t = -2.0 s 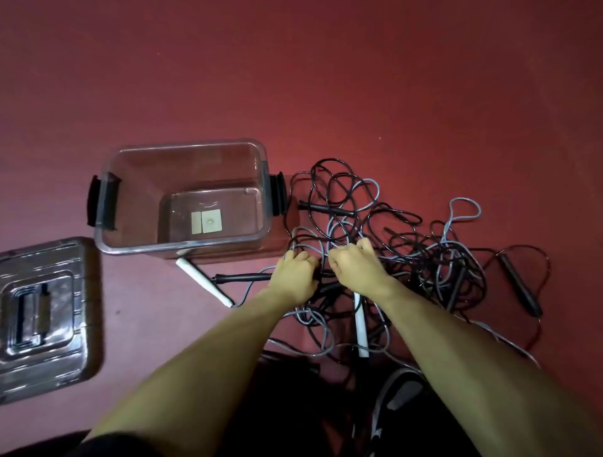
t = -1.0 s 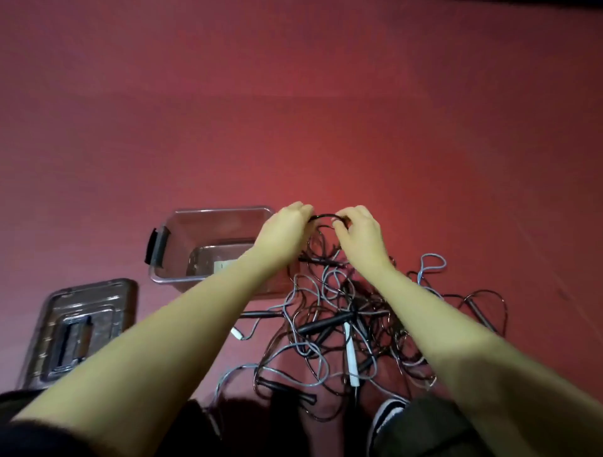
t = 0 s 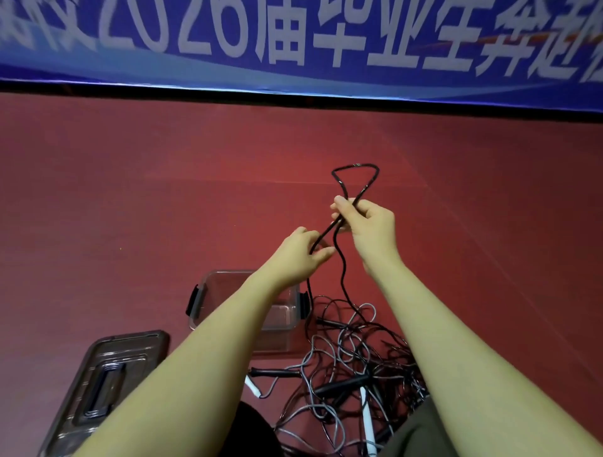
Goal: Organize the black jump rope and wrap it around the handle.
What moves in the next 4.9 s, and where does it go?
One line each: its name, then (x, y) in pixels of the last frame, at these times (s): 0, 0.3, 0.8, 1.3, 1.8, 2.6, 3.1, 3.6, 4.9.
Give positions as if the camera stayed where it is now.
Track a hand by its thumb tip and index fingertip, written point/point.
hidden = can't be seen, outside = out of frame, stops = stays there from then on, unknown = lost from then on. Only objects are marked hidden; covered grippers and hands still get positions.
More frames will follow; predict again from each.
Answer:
black jump rope: (337, 229) (335, 232) (324, 232) (331, 232) (316, 235) (310, 247) (308, 247) (300, 242) (310, 242)
left hand: (332, 246)/(328, 246) (337, 240)/(335, 248) (323, 203)/(325, 214) (333, 242)/(330, 255) (310, 201)/(312, 216) (307, 226)/(305, 235) (296, 202)/(290, 218) (283, 195)/(285, 206) (293, 203)/(304, 211)
right hand: (336, 198)/(332, 206) (346, 195)/(340, 202) (316, 244)/(320, 257) (347, 202)/(340, 211) (311, 251)/(317, 261) (311, 240)/(312, 247) (318, 258)/(311, 247) (296, 263)/(296, 270) (310, 228)/(310, 236)

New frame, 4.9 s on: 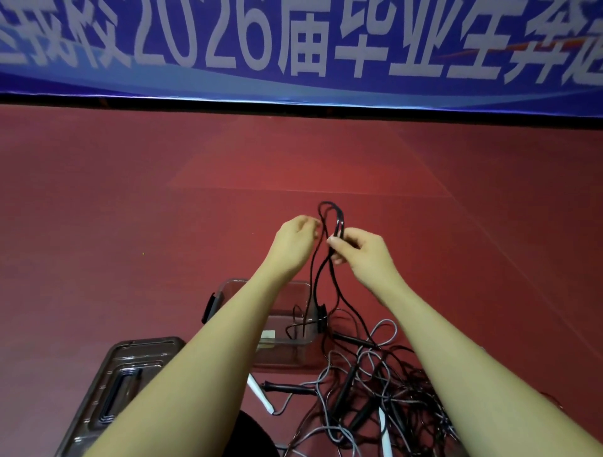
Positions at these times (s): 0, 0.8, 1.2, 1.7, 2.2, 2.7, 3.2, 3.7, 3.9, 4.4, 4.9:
black jump rope: (330, 256) (326, 260) (337, 266) (337, 269) (334, 273) (335, 272) (331, 274) (333, 247) (336, 253) (342, 246) (333, 242)
left hand: (313, 215)/(325, 223) (326, 219)/(320, 238) (343, 273)/(346, 260) (334, 243)/(332, 258) (325, 261)/(335, 253) (336, 241)/(337, 257) (321, 231)/(328, 224) (324, 250)/(328, 228) (344, 274)/(347, 263) (343, 247)/(331, 261) (337, 227)/(328, 215)
right hand: (331, 241)/(330, 250) (323, 277)/(322, 282) (348, 228)/(340, 237) (344, 273)/(332, 271) (344, 232)/(338, 243) (347, 250)/(335, 248) (330, 257)/(334, 268) (342, 239)/(336, 249) (361, 215)/(347, 222) (373, 211)/(358, 215) (347, 248)/(341, 258)

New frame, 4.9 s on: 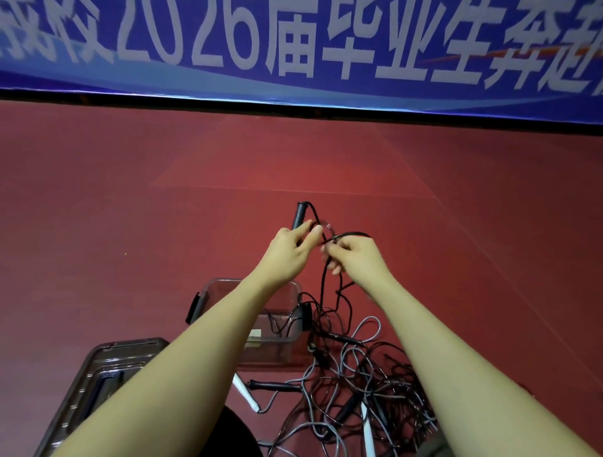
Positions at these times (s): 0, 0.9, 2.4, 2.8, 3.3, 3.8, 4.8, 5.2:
black jump rope: (316, 240) (316, 239) (324, 242) (325, 239) (322, 238) (310, 233) (315, 233) (327, 253)
left hand: (319, 225)/(311, 213) (319, 216)/(315, 237) (300, 247)/(308, 233) (304, 243)/(309, 232) (326, 237)/(314, 238) (346, 231)/(318, 234) (303, 196)/(299, 201) (318, 260)/(321, 229)
right hand: (329, 246)/(323, 255) (308, 260)/(309, 264) (344, 213)/(352, 228) (341, 216)/(343, 236) (329, 216)/(339, 233) (345, 208)/(340, 244) (353, 219)/(335, 245) (354, 217)/(344, 241)

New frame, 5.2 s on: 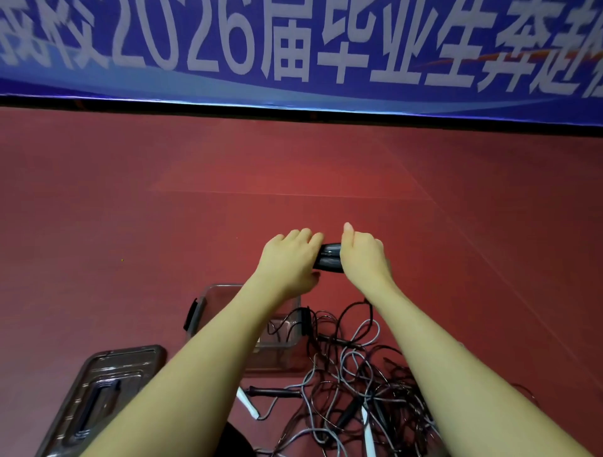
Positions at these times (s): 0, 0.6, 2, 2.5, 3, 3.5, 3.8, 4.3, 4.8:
black jump rope: (326, 257) (303, 262) (289, 255) (311, 274) (320, 241) (287, 248) (298, 259) (310, 278) (314, 228)
left hand: (316, 265)/(320, 233) (278, 258)/(276, 258) (262, 259)/(264, 252) (288, 263)/(292, 260) (303, 244)/(298, 239) (259, 258)/(260, 251) (266, 257)/(273, 249) (279, 270)/(286, 269) (299, 240)/(293, 236)
right hand: (352, 221)/(342, 245) (336, 265)/(319, 249) (325, 256)/(316, 257) (309, 237)/(323, 244) (336, 258)/(329, 260) (308, 272)/(316, 278) (316, 245)/(303, 239) (309, 242)/(333, 252) (308, 249)/(323, 267)

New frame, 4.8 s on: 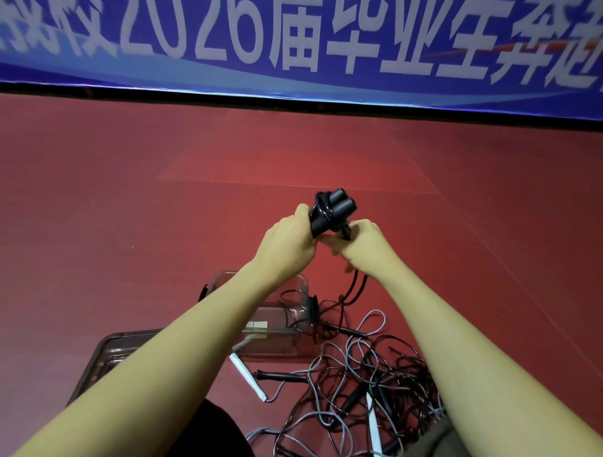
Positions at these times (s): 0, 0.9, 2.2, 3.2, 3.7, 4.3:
black jump rope: (327, 215) (326, 263) (309, 239) (328, 267) (312, 199) (288, 230)
left hand: (312, 227)/(306, 222) (291, 263)/(301, 256) (281, 248)/(281, 243) (301, 240)/(296, 251) (306, 211)/(291, 202) (269, 231)/(261, 228)
right hand: (321, 236)/(335, 254) (338, 214)/(344, 217) (331, 246)/(318, 243) (322, 224)/(337, 232) (315, 235)/(335, 249) (295, 243)/(297, 244)

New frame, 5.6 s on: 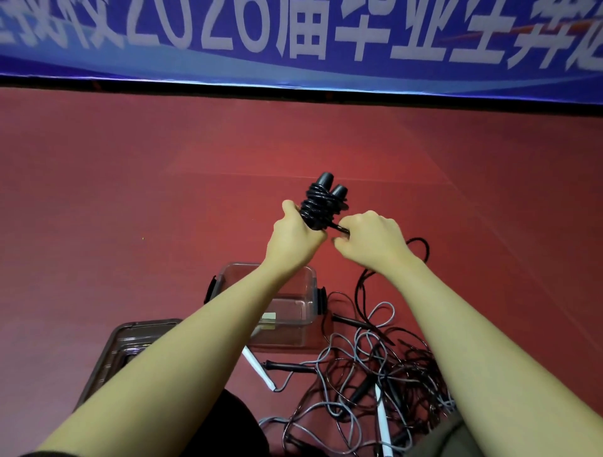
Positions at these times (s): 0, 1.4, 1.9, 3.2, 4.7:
black jump rope: (319, 207) (333, 282) (333, 208) (333, 271) (307, 244)
left hand: (320, 226)/(304, 214) (301, 267)/(305, 270) (338, 227)/(317, 207) (311, 251)/(310, 252) (285, 237)/(282, 232)
right hand: (340, 233)/(348, 238) (358, 223)/(350, 228) (348, 232)/(347, 228) (338, 214)/(343, 216) (316, 237)/(325, 238)

